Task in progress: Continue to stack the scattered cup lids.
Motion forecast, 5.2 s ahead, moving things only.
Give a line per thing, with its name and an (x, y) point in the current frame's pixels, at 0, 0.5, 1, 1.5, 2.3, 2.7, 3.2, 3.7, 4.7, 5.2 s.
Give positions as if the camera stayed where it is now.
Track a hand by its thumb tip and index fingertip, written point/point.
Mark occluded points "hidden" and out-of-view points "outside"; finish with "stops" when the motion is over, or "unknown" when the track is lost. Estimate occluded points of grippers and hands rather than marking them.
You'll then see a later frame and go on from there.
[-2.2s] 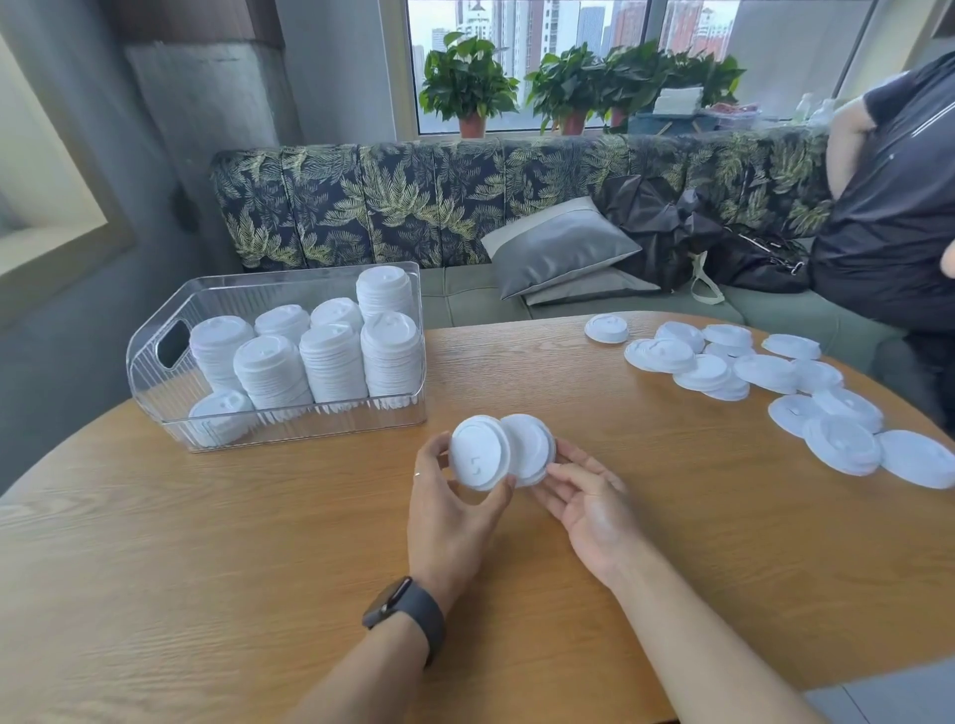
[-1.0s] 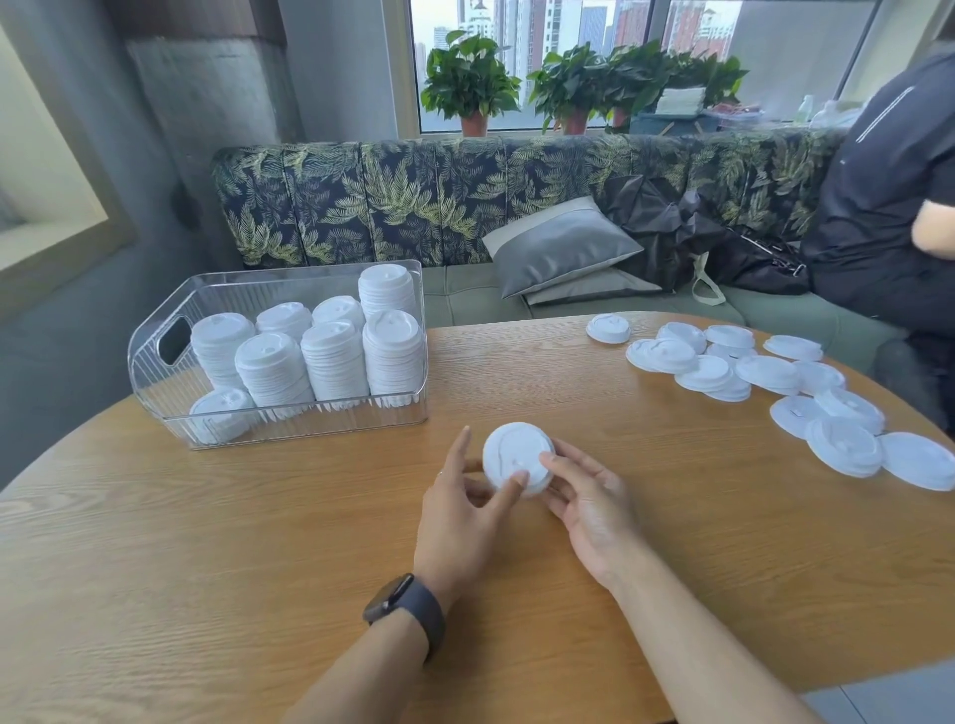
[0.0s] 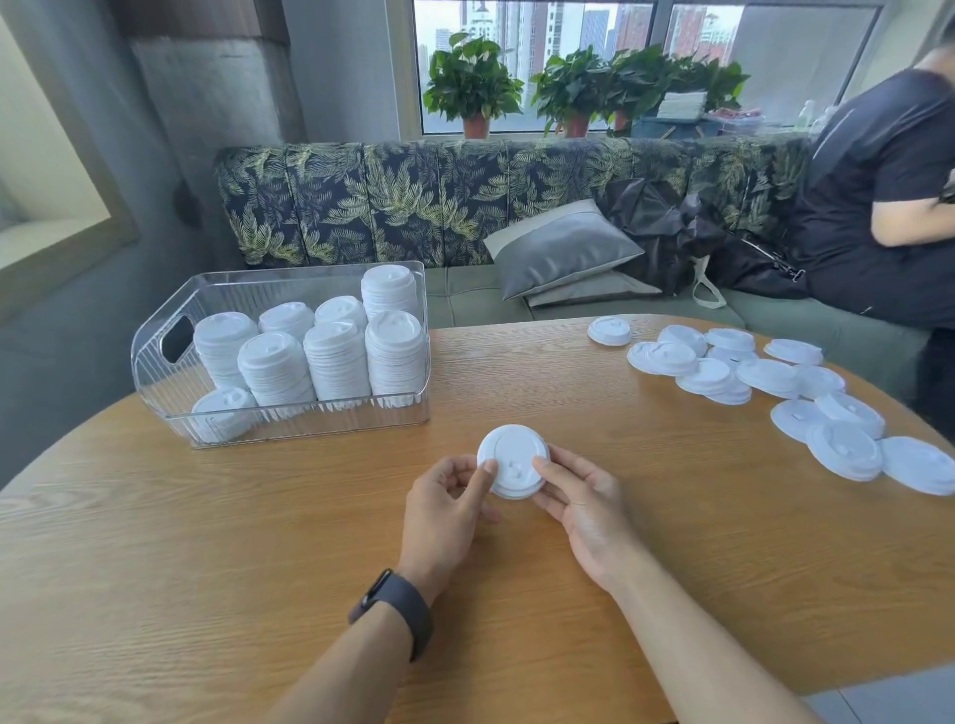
stack of white cup lids: (513, 460) (562, 439) (642, 376) (642, 369) (598, 428) (569, 473) (562, 486) (570, 497) (561, 481) (581, 491)
white cup lid: (610, 330) (610, 330) (610, 330) (616, 329) (543, 393) (519, 461) (509, 465) (535, 482) (557, 475) (540, 461)
left hand: (493, 460)/(491, 466) (527, 432)/(533, 438) (589, 367)/(576, 344) (630, 341)/(605, 313) (571, 414)/(530, 380) (541, 485)/(512, 436) (507, 479)/(503, 464) (515, 478)/(521, 466) (558, 500)/(522, 453) (559, 499)/(512, 434)
right hand: (536, 462)/(532, 448) (579, 437)/(585, 424) (659, 370)/(670, 359) (658, 368)/(669, 355) (615, 418)/(615, 406) (586, 462)/(581, 452) (585, 473)/(579, 462) (589, 476)/(572, 461) (580, 476)/(583, 465) (593, 468)/(595, 461)

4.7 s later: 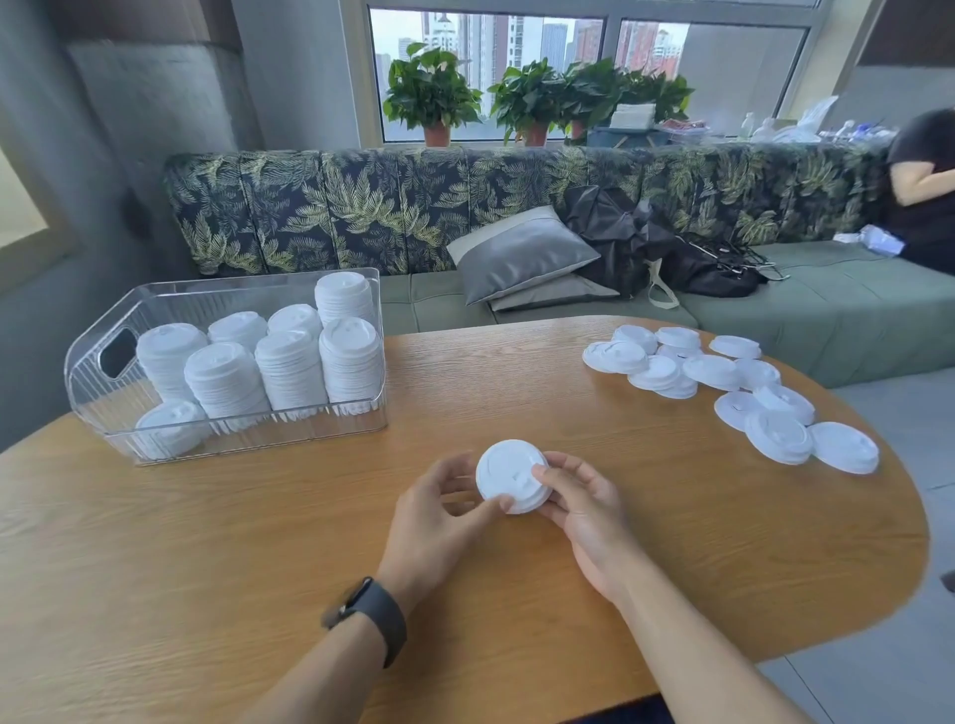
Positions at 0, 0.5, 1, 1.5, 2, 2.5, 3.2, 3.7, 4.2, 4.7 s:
stack of white cup lids: (515, 479) (534, 487) (536, 487) (524, 496) (518, 490) (510, 482) (521, 473) (614, 426) (654, 389) (651, 392)
white cup lid: (510, 473) (492, 460) (493, 467) (518, 490) (516, 487) hidden hidden hidden hidden hidden
left hand: (510, 497)/(476, 454) (511, 496)/(466, 435) (510, 502)/(470, 440) (527, 533)/(504, 457) (528, 520)/(495, 455) (483, 480)/(482, 473) (503, 468)/(500, 464) (559, 420)/(565, 415) (626, 368)/(604, 336) (627, 361)/(588, 325)
right hand: (533, 472)/(536, 463) (545, 464)/(547, 458) (552, 465)/(540, 454) (553, 470)/(533, 455) (537, 469)/(532, 457) (529, 469)/(525, 458) (534, 476)/(542, 455) (619, 426)/(636, 404) (662, 389)/(686, 377) (663, 388)/(684, 380)

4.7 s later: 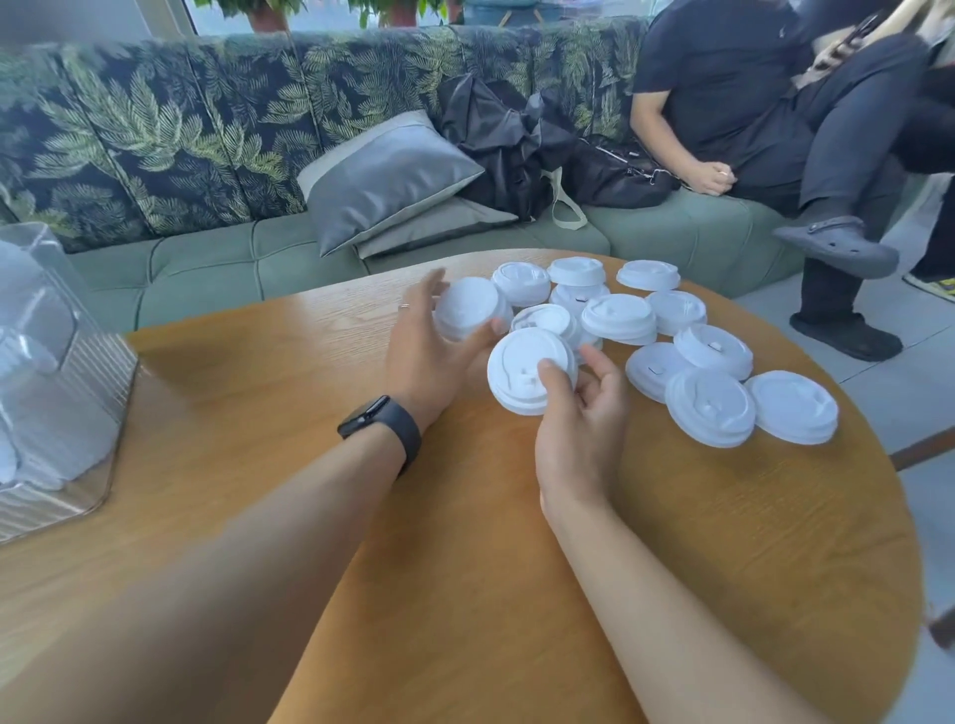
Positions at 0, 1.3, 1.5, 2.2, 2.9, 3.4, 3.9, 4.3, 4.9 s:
stack of white cup lids: (531, 370) (307, 591) (307, 599) (296, 593) (284, 614) (274, 623) (341, 562) (529, 451) (602, 359)
white cup lid: (470, 307) (183, 674) (215, 652) hidden hidden hidden hidden hidden hidden
left hand: (499, 322)/(440, 273) (277, 720)/(162, 582) (302, 714)/(196, 564) (209, 629)/(229, 622) (215, 616)/(233, 641) (203, 619)/(228, 643) (285, 567)/(308, 574) (419, 467)/(434, 462) (557, 338)/(528, 281)
right hand: (547, 362)/(578, 344) (321, 595)/(321, 584) (323, 596)/(305, 594) (329, 568)/(326, 544) (307, 573)/(303, 573) (290, 590)/(304, 576) (364, 541)/(373, 517) (554, 429)/(574, 413) (628, 351)/(644, 344)

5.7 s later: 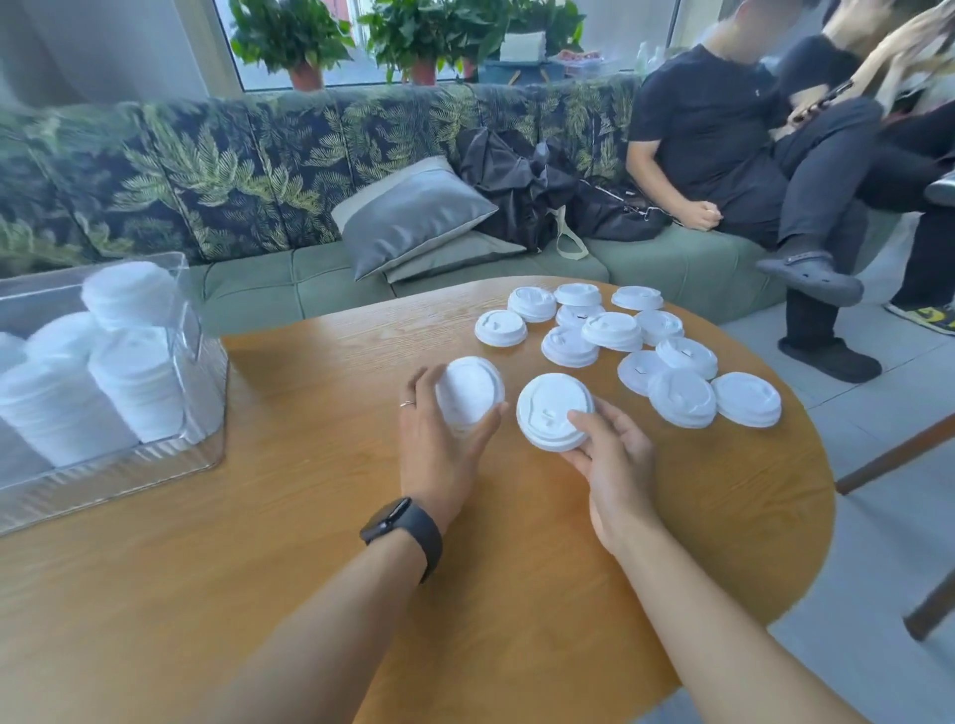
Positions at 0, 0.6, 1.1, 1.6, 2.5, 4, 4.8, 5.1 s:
stack of white cup lids: (555, 412) (424, 495) (388, 513) (394, 528) (391, 520) (193, 595) outside outside
white cup lid: (469, 393) (381, 510) (390, 508) hidden hidden hidden hidden hidden
left hand: (503, 406)/(445, 366) (417, 538)/(348, 466) (430, 536)/(363, 473) (353, 507)/(371, 514) (349, 504)/(368, 509) (206, 655)/(152, 536) outside outside
right hand: (571, 416)/(576, 399) (435, 501)/(427, 481) (404, 506)/(410, 517) (413, 497)/(399, 501) (412, 489)/(401, 488) (219, 543)/(224, 540) outside outside

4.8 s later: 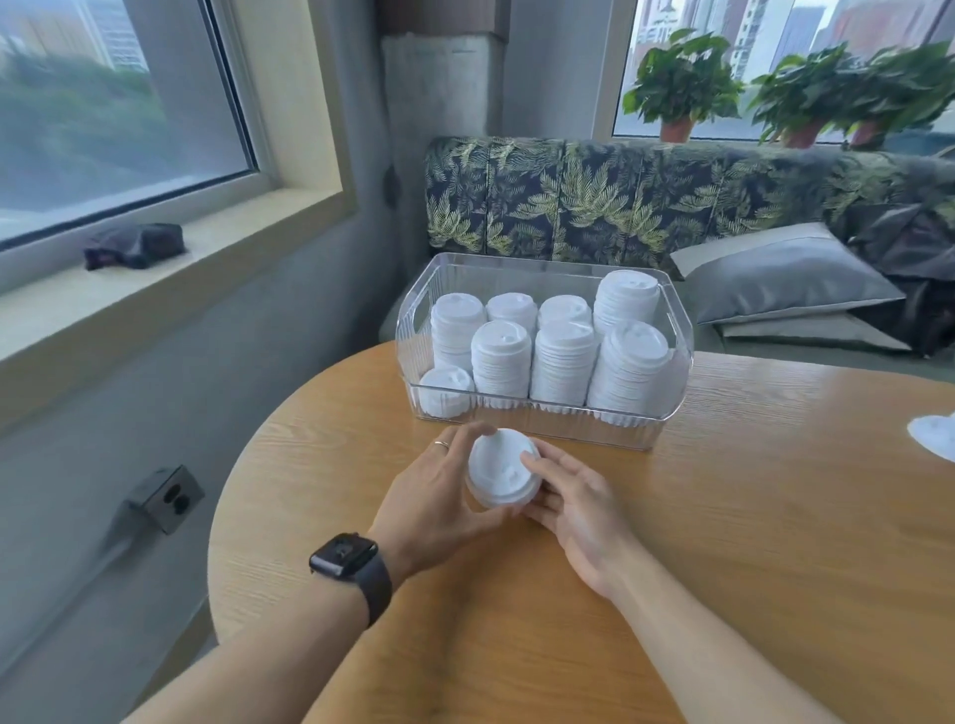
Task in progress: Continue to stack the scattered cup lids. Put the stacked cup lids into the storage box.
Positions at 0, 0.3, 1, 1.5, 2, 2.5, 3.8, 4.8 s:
stack of white cup lids: (503, 467) (507, 479) (500, 454) (452, 339) hidden hidden hidden (441, 377)
left hand: (525, 504)/(494, 424) (522, 516)/(509, 424) (521, 494)/(498, 409) (468, 369)/(442, 323) (470, 371)/(448, 345) (476, 384)/(451, 363) (461, 355)/(456, 363) (945, 569)/(938, 537)
right hand: (521, 457)/(511, 443) (525, 452)/(510, 444) (543, 440)/(517, 450) (562, 436)/(531, 452) (568, 445)/(534, 457) (536, 451)/(528, 456) (543, 459)/(538, 468) outside

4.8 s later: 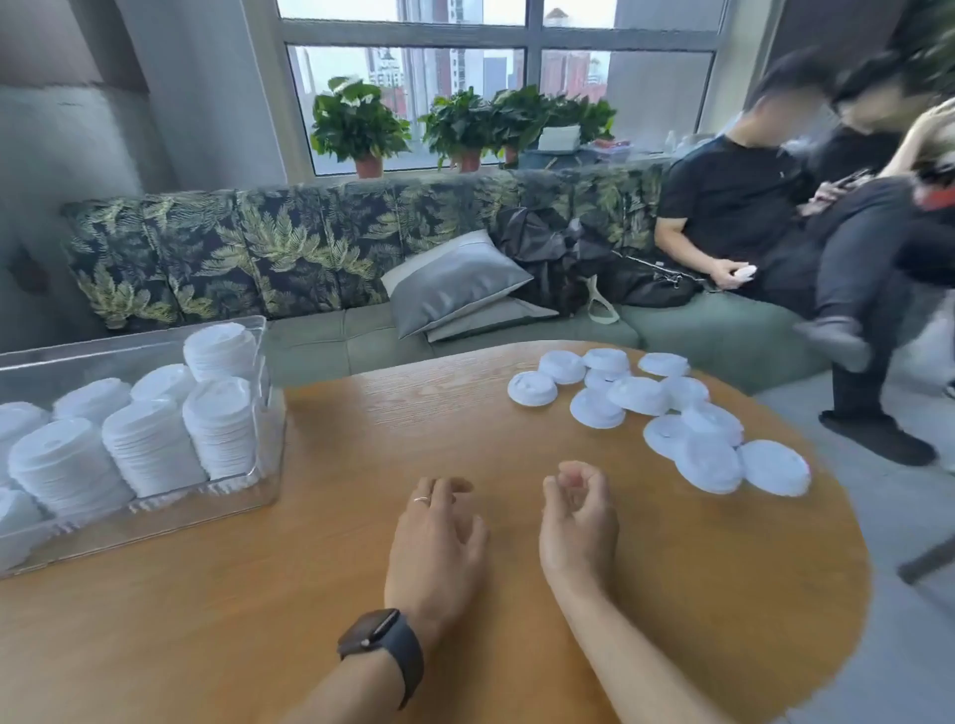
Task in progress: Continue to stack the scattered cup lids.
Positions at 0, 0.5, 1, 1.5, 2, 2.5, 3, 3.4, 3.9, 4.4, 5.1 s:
white cup lid: (531, 388) (531, 388) (527, 386) (505, 416) (481, 436) (394, 485) (323, 556) (338, 573) (359, 579) (368, 582) (379, 579)
white cup lid: (597, 408) (597, 408) (590, 403) (588, 404) (565, 423) (502, 489) (399, 561) (392, 586) (394, 581) hidden hidden
left hand: (478, 512)/(473, 487) (545, 420)/(514, 379) (548, 394)/(513, 362) (526, 424)/(486, 388) (501, 442)/(459, 406) (416, 507)/(362, 462) (330, 597)/(272, 539) (345, 618)/(292, 552) (367, 631)/(311, 559) (379, 641)/(318, 577) (327, 594)/(332, 587)
right hand: (548, 474)/(556, 466) (594, 425)/(598, 405) (590, 415)/(602, 390) (581, 419)/(601, 406) (545, 429)/(572, 424) (472, 509)/(530, 453) (371, 611)/(433, 524) (408, 602)/(391, 556) (408, 581)/(389, 559) (367, 586)/(367, 587) (382, 581)/(372, 565)

